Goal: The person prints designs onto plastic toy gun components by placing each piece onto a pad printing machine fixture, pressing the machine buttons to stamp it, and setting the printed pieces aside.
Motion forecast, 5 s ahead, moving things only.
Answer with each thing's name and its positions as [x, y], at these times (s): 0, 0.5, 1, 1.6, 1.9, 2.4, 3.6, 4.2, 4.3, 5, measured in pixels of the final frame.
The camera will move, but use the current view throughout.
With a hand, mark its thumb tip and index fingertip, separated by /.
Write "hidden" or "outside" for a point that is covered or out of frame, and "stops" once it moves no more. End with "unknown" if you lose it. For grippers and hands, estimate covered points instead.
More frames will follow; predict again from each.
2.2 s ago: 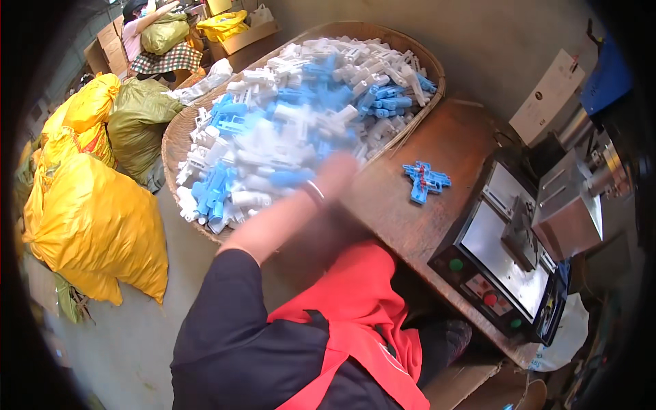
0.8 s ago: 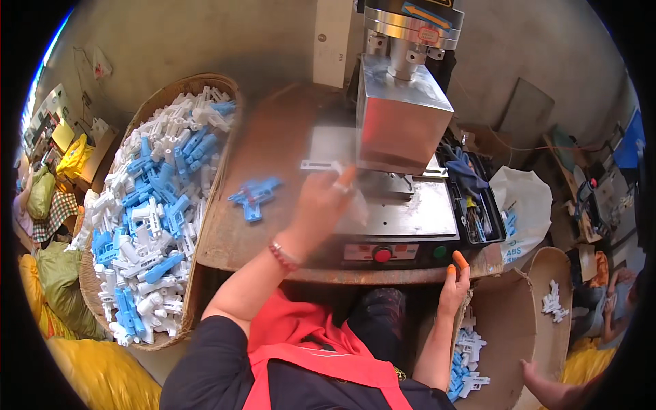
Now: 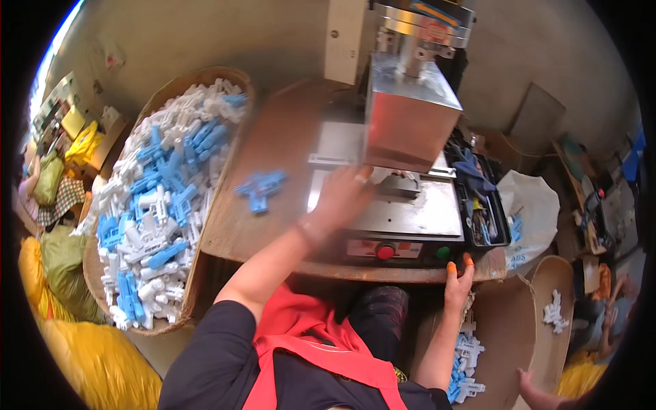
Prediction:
white toy gun: [381, 177] [375, 167] [380, 171] [387, 176] [428, 193] hidden hidden hidden hidden hidden
blue toy gun: hidden hidden [184, 165] [332, 188] [348, 177] [404, 176] hidden [419, 183] [467, 218] hidden
blue toy gun: hidden hidden hidden hidden hidden hidden [209, 141] [344, 193] [343, 193] [394, 174]
left hand: [371, 199]/[370, 175] [330, 243]/[337, 211] [197, 190]/[199, 176] [320, 196]/[312, 181] [336, 204]/[333, 178] [387, 177]/[386, 169] [208, 149]/[194, 140] [325, 223]/[320, 183] [323, 226]/[320, 192] [379, 180]/[376, 167]
right hand: [452, 265]/[466, 254] [460, 251]/[475, 242] [461, 258]/[476, 246] [412, 179]/[418, 170] [446, 192]/[454, 189] [475, 289]/[484, 276] [461, 247]/[469, 231] [444, 187]/[450, 181] [485, 235]/[496, 222] [453, 249]/[464, 240]

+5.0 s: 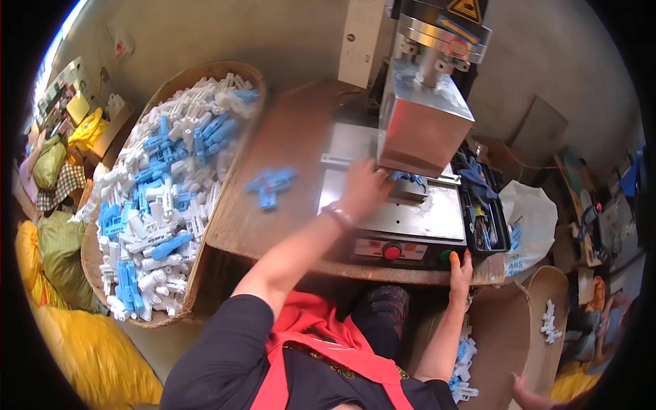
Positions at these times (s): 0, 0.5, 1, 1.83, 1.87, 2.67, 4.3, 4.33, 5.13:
blue toy gun: [404, 178] hidden hidden [510, 294] [497, 320] hidden hidden hidden hidden
blue toy gun: hidden [214, 133] [222, 124] [347, 203] [346, 202] [400, 174] [472, 222] [489, 242] hidden
white toy gun: hidden hidden hidden hidden hidden hidden [356, 182] [363, 175] [386, 169]
left hand: [389, 184]/[387, 171] [274, 159]/[271, 156] [233, 135]/[224, 127] [330, 221]/[324, 191] [329, 221]/[324, 192] [355, 244]/[369, 209] [343, 213]/[348, 188] [352, 207]/[358, 185] [336, 236]/[346, 207]
right hand: [454, 254]/[465, 246] [458, 262]/[477, 255] [466, 252]/[475, 237] [499, 276]/[512, 266] [491, 276]/[502, 265] [459, 257]/[474, 249] [486, 234]/[499, 224] [496, 256]/[510, 245] [460, 255]/[475, 249]

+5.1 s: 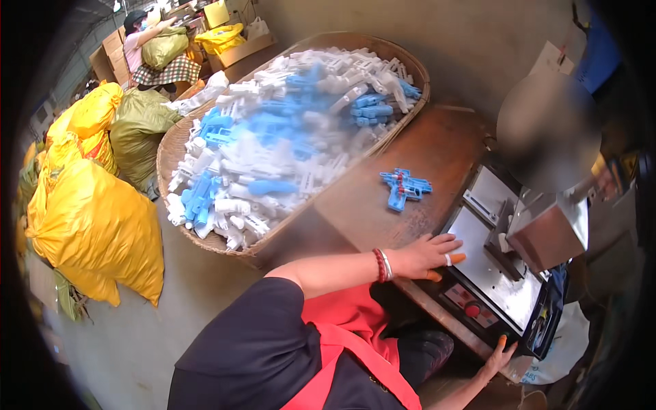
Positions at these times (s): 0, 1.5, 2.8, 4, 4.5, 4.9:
white toy gun: [509, 237] [558, 310] hidden hidden hidden hidden
white toy gun: hidden [430, 223] [514, 256] hidden [540, 326] hidden
white toy gun: hidden hidden hidden [468, 237] [504, 234] [506, 249]
left hand: [435, 268]/[460, 249] [432, 248]/[434, 211] [506, 263]/[514, 248] [446, 248]/[462, 231] [491, 249]/[501, 239] [489, 260]/[498, 240]
right hand: [504, 338]/[515, 340] [547, 327]/[559, 324] [504, 343]/[514, 340] [520, 294]/[526, 283] [542, 345]/[552, 341] [500, 361]/[509, 357]

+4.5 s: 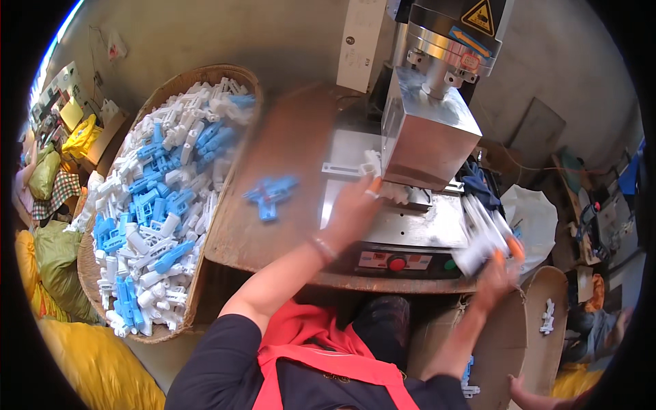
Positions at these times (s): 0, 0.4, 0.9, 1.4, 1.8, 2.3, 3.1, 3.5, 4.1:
white toy gun: [383, 180] [397, 191] [398, 191] [400, 191] [401, 190] [510, 312] hidden hidden hidden
white toy gun: hidden hidden hidden [237, 164] [355, 211] [401, 184] hidden hidden [409, 191]
left hand: [378, 201]/[382, 187] [386, 211]/[384, 188] [237, 207]/[237, 200] [248, 180]/[236, 155] [341, 233]/[338, 202] [398, 195]/[398, 187] [248, 219]/[247, 209] [159, 246]/[158, 240] [246, 222]/[242, 204]
right hand: [499, 251]/[508, 241] [472, 284]/[479, 274] [466, 265]/[478, 256] [468, 261]/[476, 247] [430, 194]/[435, 184] [517, 318]/[528, 307] [469, 262]/[481, 257] [468, 264]/[481, 252] [437, 191]/[441, 187]

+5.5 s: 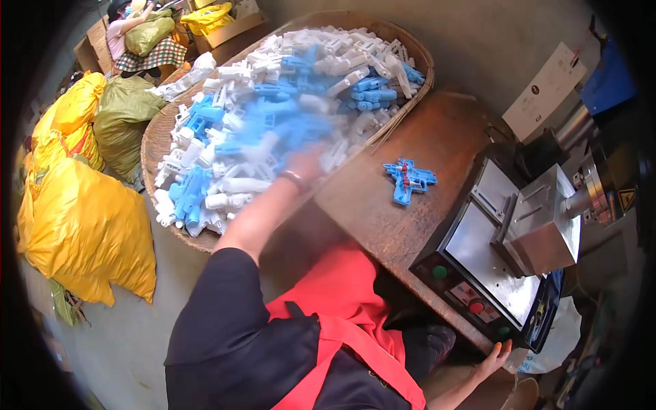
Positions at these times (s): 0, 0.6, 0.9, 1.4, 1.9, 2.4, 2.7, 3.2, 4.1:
white toy gun: hidden hidden [506, 237] outside hidden hidden hidden hidden hidden
blue toy gun: [299, 133] [341, 135] [488, 230] [521, 240] [521, 235] [520, 239] [519, 241] [517, 244] hidden
blue toy gun: hidden hidden hidden hidden hidden [303, 120] [349, 123] [476, 217] [520, 254]
left hand: [329, 172]/[324, 152] [343, 167]/[344, 160] [465, 234]/[471, 215] [508, 245]/[514, 235] [446, 273]/[472, 252] [306, 139]/[308, 123] [351, 119]/[351, 103] [471, 207]/[472, 185] [515, 243]/[517, 234]
right hand: [500, 344]/[510, 340] [522, 286]/[530, 276] [524, 249]/[532, 247] [499, 401]/[520, 396] [502, 330]/[513, 333] [497, 333]/[509, 335] [517, 322]/[529, 316] [530, 252]/[536, 247] [506, 329]/[511, 326]

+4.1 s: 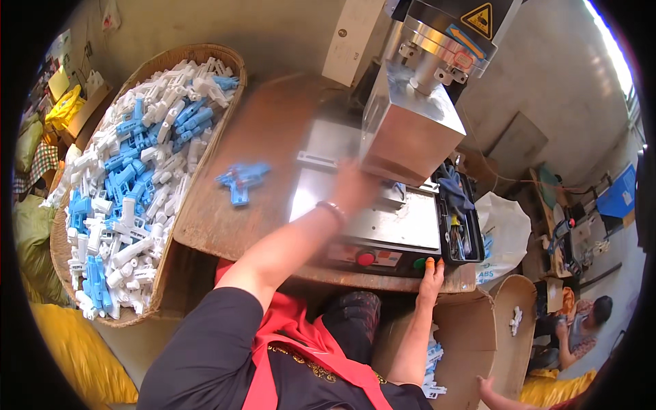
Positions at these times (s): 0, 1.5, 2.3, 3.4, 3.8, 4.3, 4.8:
blue toy gun: [394, 187] [366, 181] [366, 181] hidden hidden hidden hidden
blue toy gun: hidden [312, 205] [265, 265] [321, 261] [340, 172] [376, 180] hidden
left hand: [378, 180]/[376, 172] [274, 174]/[282, 169] [334, 189]/[338, 180] [299, 292]/[294, 264] [329, 197]/[332, 174] [363, 189]/[363, 173] [301, 227]/[309, 202]
right hand: [431, 259]/[437, 252] [408, 201]/[410, 188] [435, 282]/[442, 268] [311, 286]/[313, 268] [409, 274]/[411, 262] [430, 265]/[439, 256] [434, 254]/[448, 247]

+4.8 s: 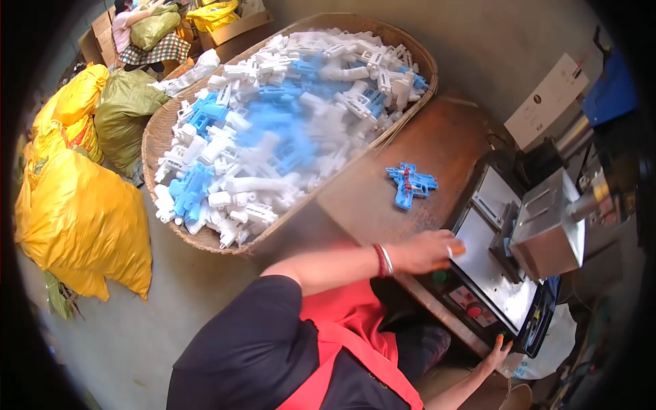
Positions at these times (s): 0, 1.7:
left hand: [444, 261]/[464, 245] [494, 262]/[505, 245]
right hand: [502, 338]/[511, 339] [497, 353]/[507, 350]

